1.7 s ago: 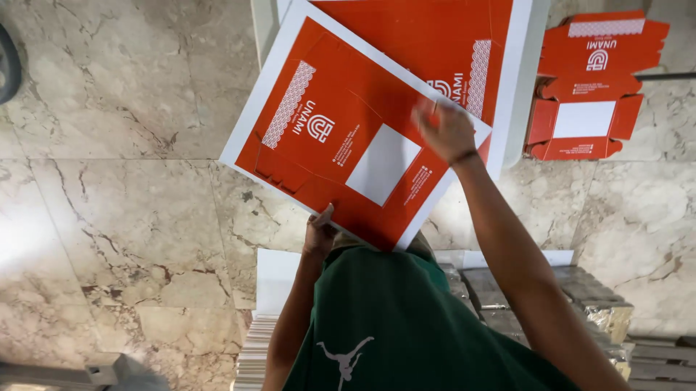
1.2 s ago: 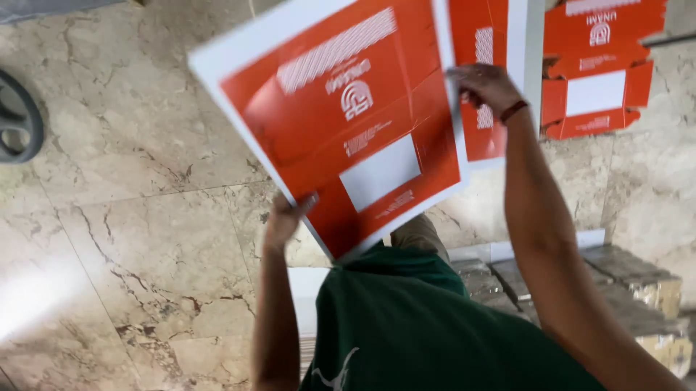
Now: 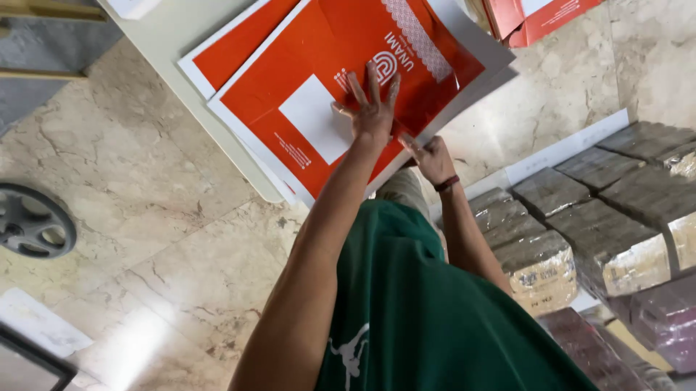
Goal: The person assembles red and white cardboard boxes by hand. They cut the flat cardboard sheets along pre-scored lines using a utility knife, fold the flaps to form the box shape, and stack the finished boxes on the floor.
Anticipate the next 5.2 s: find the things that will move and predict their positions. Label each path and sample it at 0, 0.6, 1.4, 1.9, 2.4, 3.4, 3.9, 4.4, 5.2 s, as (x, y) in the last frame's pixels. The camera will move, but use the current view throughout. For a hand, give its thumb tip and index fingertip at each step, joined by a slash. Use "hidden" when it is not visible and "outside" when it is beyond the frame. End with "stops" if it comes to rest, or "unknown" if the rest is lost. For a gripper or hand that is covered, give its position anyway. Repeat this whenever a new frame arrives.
red and white die-cut box blanks: (353, 92) (353, 103) (360, 94) (365, 90) (368, 89) (382, 125) (296, 107) (334, 129) (331, 122)
red and white cardboard border frames: (357, 92) (356, 103) (360, 94) (368, 90) (373, 88) (373, 135) (288, 96) (330, 124) (326, 114)
left hand: (384, 139)/(398, 83) (360, 158)/(374, 108) (335, 188)/(336, 133) (324, 172)/(329, 124) (329, 167)/(317, 109) (316, 101)/(316, 93) (325, 196)/(327, 181) (310, 215)/(305, 226) (429, 123)/(394, 72)
right hand: (403, 146)/(413, 158) (402, 153)/(405, 144) (349, 190)/(352, 191) (363, 200)/(355, 183) (355, 202)/(360, 202) (406, 183)/(422, 202) (394, 70)/(423, 42) (463, 107)/(466, 113) (420, 117)/(447, 115)

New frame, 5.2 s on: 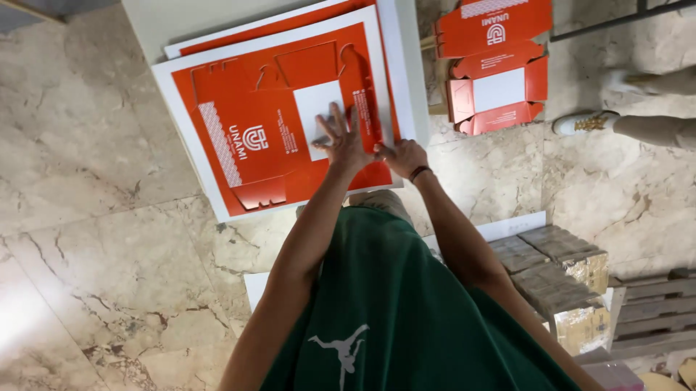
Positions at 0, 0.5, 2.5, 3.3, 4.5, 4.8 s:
red and white die-cut box blanks: (288, 130) (289, 126) (298, 122) (292, 123) (303, 125) (306, 120)
red and white cardboard border frames: (285, 122) (286, 120) (299, 115) (293, 118) (302, 117) (308, 115)
left hand: (374, 158)/(354, 106) (362, 141)/(353, 108) (304, 172)/(310, 120) (308, 172)/(312, 122) (227, 140)/(185, 129) (225, 134)/(178, 119)
right hand: (366, 150)/(391, 157) (376, 147)/(395, 157) (320, 183)/(327, 190) (304, 164)/(323, 185) (378, 105)/(394, 81) (376, 96)/(399, 63)

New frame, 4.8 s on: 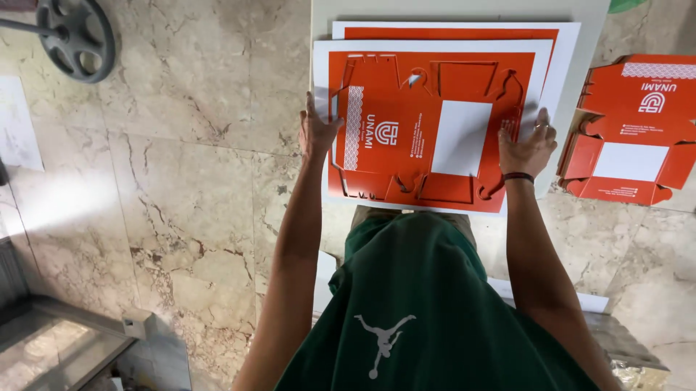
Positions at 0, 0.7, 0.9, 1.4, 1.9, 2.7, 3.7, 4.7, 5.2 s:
red and white cardboard border frames: (426, 128) (414, 129) (414, 128) (423, 133) (411, 124) (417, 118) (419, 115) (419, 115) (413, 111)
left hand: (340, 119)/(306, 91) (337, 144)/(300, 127) (333, 162)/(306, 153) (335, 159)/(307, 144) (306, 159)/(277, 138) (339, 119)/(301, 91) (345, 57)/(323, 29) (335, 54)/(337, 29) (335, 53)/(329, 22)
right hand: (502, 133)/(543, 110) (506, 127)/(533, 115) (509, 128)/(532, 120) (522, 127)/(551, 122) (524, 115)/(563, 97) (512, 92)/(549, 82) (510, 55)/(534, 12) (506, 51)/(494, 8) (507, 118)/(539, 96)

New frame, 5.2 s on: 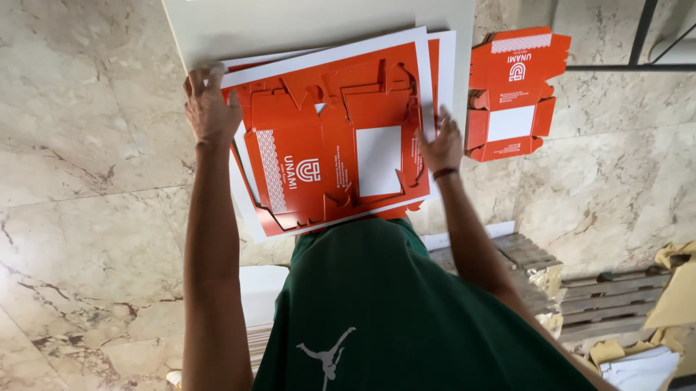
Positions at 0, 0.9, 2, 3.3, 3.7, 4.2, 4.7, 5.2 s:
red and white cardboard border frames: (335, 139) (336, 137) (338, 151) outside outside outside outside outside
left hand: (232, 95)/(215, 64) (247, 191)/(215, 183) (241, 198)/(220, 186) outside outside outside outside (258, 120)/(208, 98)
right hand: (421, 125)/(443, 101) (415, 135)/(433, 113) (434, 125)/(449, 109) outside outside outside outside (445, 107)/(461, 92)

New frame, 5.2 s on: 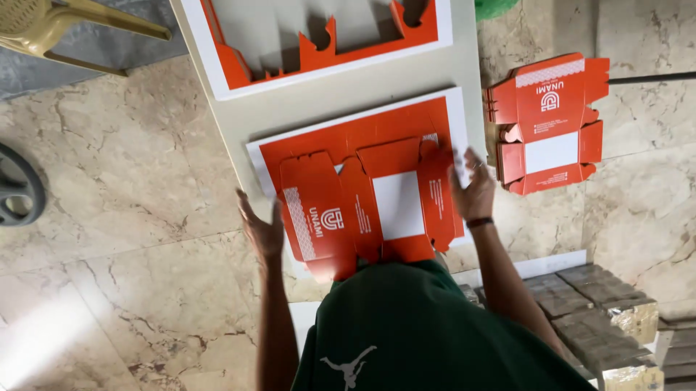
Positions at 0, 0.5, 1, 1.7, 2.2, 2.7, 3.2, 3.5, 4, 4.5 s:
red and white die-cut box blanks: (367, 210) (349, 209) (355, 220) (578, 149) (557, 121) (557, 115) stops
red and white printed cardboard sheets: (361, 163) (361, 163) (361, 163) (361, 163) (361, 163) (361, 163) (361, 178) (369, 173) (378, 159) (379, 163)
left hand: (276, 196)/(233, 183) (278, 236)/(267, 221) (287, 260)/(272, 233) (563, 68)/(579, 60) (547, 73)/(543, 41) (547, 70)/(542, 40) (375, 191)/(355, 167) (295, 218)/(280, 208) (290, 227)/(278, 213) (283, 227)/(276, 214)
right hand: (452, 164)/(468, 148) (425, 193)/(434, 183) (435, 215)/(442, 200) (595, 219)/(596, 220) (549, 185)/(540, 197) (524, 183)/(526, 195) (475, 198)/(483, 190) (461, 198)/(474, 185) (454, 193)/(472, 181) (453, 197)/(474, 181)

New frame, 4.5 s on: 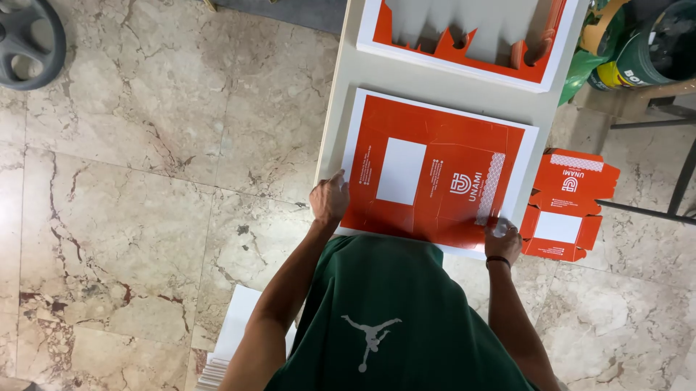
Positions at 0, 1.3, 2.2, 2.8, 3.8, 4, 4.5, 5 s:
red and white printed cardboard sheets: (433, 176) (422, 177) (409, 200) (411, 178) (412, 187) (416, 188) (417, 184) (415, 194)
left hand: (347, 186)/(344, 173) (362, 202)/(363, 193) (335, 235)/(323, 216) (492, 220)/(469, 174) (453, 194)/(481, 162) (454, 190)/(478, 163) (451, 152)/(468, 131) (414, 150)/(415, 120)
right hand: (485, 228)/(506, 222) (484, 226)/(502, 222) (488, 266)/(487, 267) (487, 244)/(484, 246) (518, 138)/(517, 153) (505, 140)/(519, 154) (552, 193)/(556, 193) (435, 254)/(424, 256)

